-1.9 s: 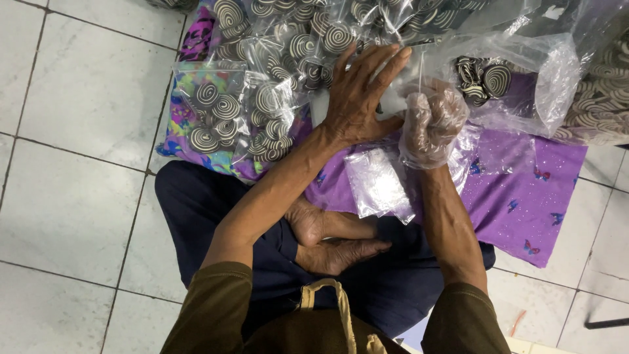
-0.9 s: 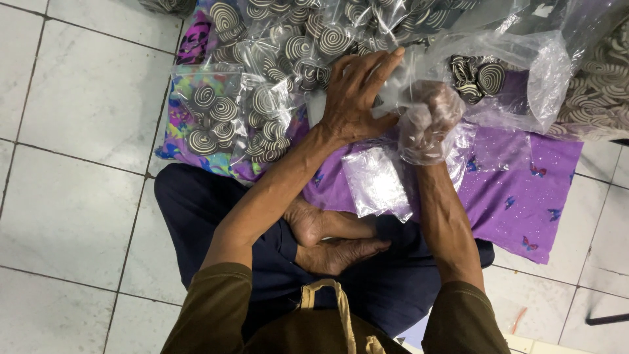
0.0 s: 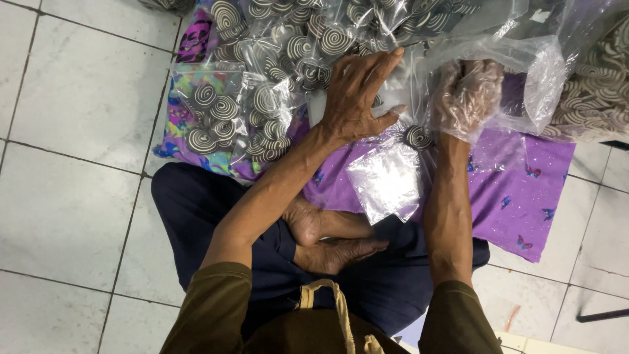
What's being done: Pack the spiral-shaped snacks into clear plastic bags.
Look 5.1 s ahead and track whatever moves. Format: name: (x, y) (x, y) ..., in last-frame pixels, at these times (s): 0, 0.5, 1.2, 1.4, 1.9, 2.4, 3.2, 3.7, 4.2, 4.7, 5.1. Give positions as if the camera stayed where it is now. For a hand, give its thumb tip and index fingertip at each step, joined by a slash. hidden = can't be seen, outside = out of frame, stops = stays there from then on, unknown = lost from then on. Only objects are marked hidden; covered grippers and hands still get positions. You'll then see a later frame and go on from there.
black and white spiral snack: hidden hidden hidden hidden hidden (462, 69) (445, 75) (438, 85) (417, 88) (410, 88) hidden
left hand: (409, 106)/(397, 54) (408, 105)/(398, 55) (408, 106)/(399, 56) (408, 105)/(399, 55) (407, 106)/(399, 56) (407, 106)/(399, 57) (406, 105)/(393, 55) (402, 116)/(389, 52) (401, 116)/(385, 51) (399, 115)/(385, 51) (407, 118)/(387, 53)
right hand: (456, 60)/(456, 75) (468, 61)/(471, 71) (478, 67)/(478, 69) (478, 67)/(478, 76) (476, 61)/(472, 75) (477, 65)/(478, 79) (455, 67)/(469, 74) (451, 76)/(443, 84) (428, 84)/(425, 86) (424, 82)/(421, 82) (404, 101)/(401, 82)

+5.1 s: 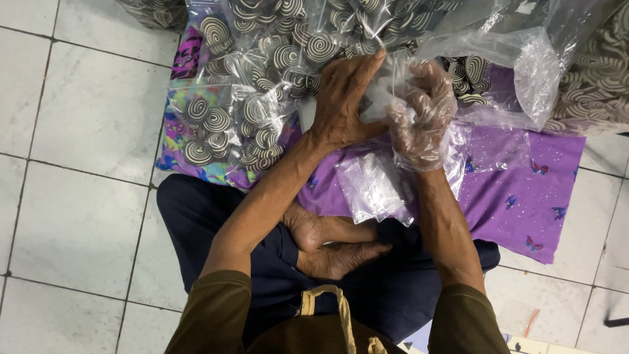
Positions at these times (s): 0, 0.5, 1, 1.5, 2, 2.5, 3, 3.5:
left hand: (403, 120)/(376, 56) (397, 109)/(381, 60) (401, 112)/(379, 59) (395, 109)/(383, 61) stops
right hand: (393, 104)/(390, 84) (399, 91)/(398, 91) (395, 99)/(391, 89) (399, 104)/(395, 98) (405, 105)/(402, 90) (401, 96)/(400, 91) (399, 94)/(402, 92) (397, 88)/(400, 96)

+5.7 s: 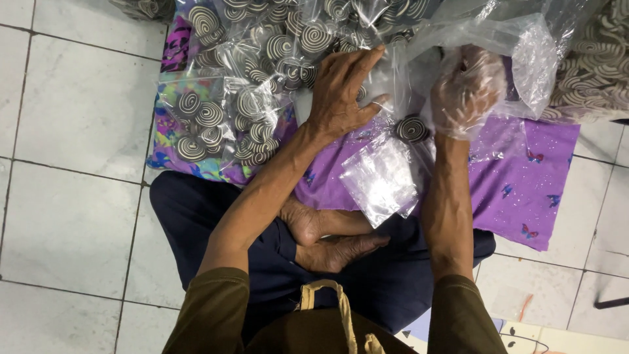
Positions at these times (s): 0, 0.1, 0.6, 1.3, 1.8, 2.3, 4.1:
black and white spiral snack: hidden hidden hidden (446, 63) (429, 70) (424, 71) (364, 83)
left hand: (390, 95)/(378, 48) (392, 96)/(380, 49) (392, 98)/(382, 51) (391, 97)/(381, 51) (393, 97)/(378, 48) (395, 95)/(378, 48) (398, 99)/(362, 43)
right hand: (459, 51)/(456, 58) (472, 47)/(463, 70) (467, 51)/(468, 62) (451, 49)/(454, 67) (447, 60)/(445, 73) (444, 60)/(445, 64) (384, 76)/(402, 57)

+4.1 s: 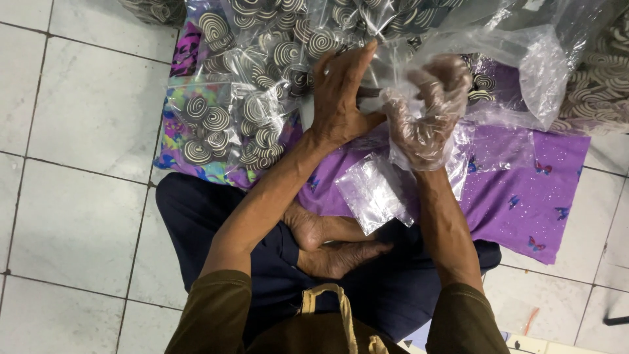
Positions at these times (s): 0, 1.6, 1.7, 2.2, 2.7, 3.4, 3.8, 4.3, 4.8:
black and white spiral snack: hidden hidden hidden hidden (459, 67) (435, 82) (414, 87) (374, 99) (376, 99)
left hand: (404, 106)/(368, 50) (402, 107)/(378, 51) stops
right hand: (390, 83)/(409, 65) (439, 118)/(448, 94) (455, 69)/(449, 90) (453, 62)/(459, 59) (485, 61)/(468, 69) (456, 77)/(470, 100) (434, 81)/(446, 90) (438, 101)/(421, 89) (471, 54)/(461, 67)

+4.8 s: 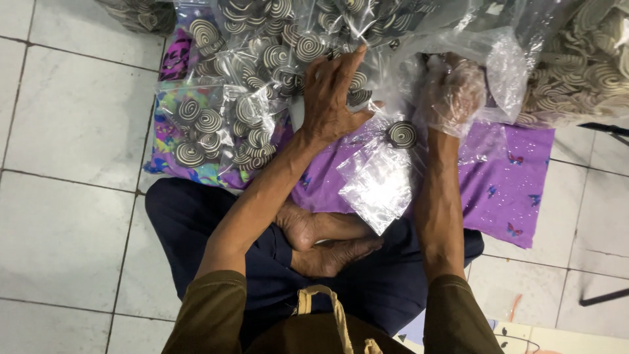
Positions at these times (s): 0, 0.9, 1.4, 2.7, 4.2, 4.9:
black and white spiral snack: hidden hidden hidden hidden (412, 74) (428, 62)
left hand: (386, 101)/(359, 50) (388, 104)/(363, 53) (389, 105)/(365, 52) (388, 105)/(365, 53) (388, 106)/(364, 54) (389, 117)/(366, 54)
right hand: (443, 54)/(435, 66) (439, 59)/(439, 65) (427, 60)/(431, 63) (430, 62)/(442, 65) (420, 62)/(416, 59) (435, 60)/(435, 67)

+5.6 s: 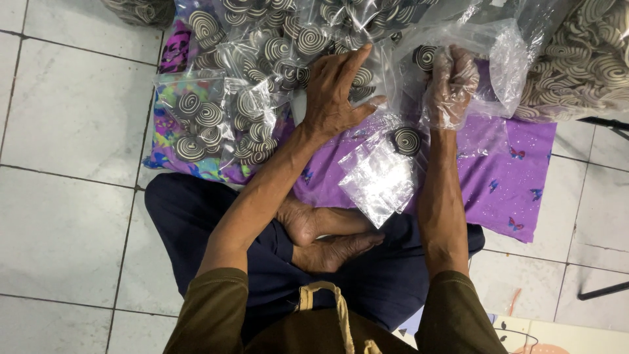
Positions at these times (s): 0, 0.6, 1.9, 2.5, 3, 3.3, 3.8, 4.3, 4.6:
small clear zip bag: (367, 80) (364, 78) (375, 91) (373, 95) (368, 92) (369, 89) (377, 85) (378, 91) (378, 95)
black and white spiral snack: (426, 58) (416, 75) (369, 110) (370, 116) hidden hidden hidden hidden hidden
left hand: (387, 101)/(365, 47) (386, 104)/(362, 46) (353, 69)/(348, 41) (363, 74)/(359, 51) (378, 96)/(365, 52) (394, 119)/(373, 54) (385, 103)/(373, 52) (389, 109)/(377, 58) (388, 108)/(377, 60)
right hand: (442, 49)/(439, 70) (431, 68)/(436, 62) (414, 81)/(414, 91) (413, 84)/(411, 88) (400, 77)/(401, 101) (398, 88)/(396, 91) (434, 61)/(441, 57) (439, 20)/(459, 36) (459, 5)/(468, 10)

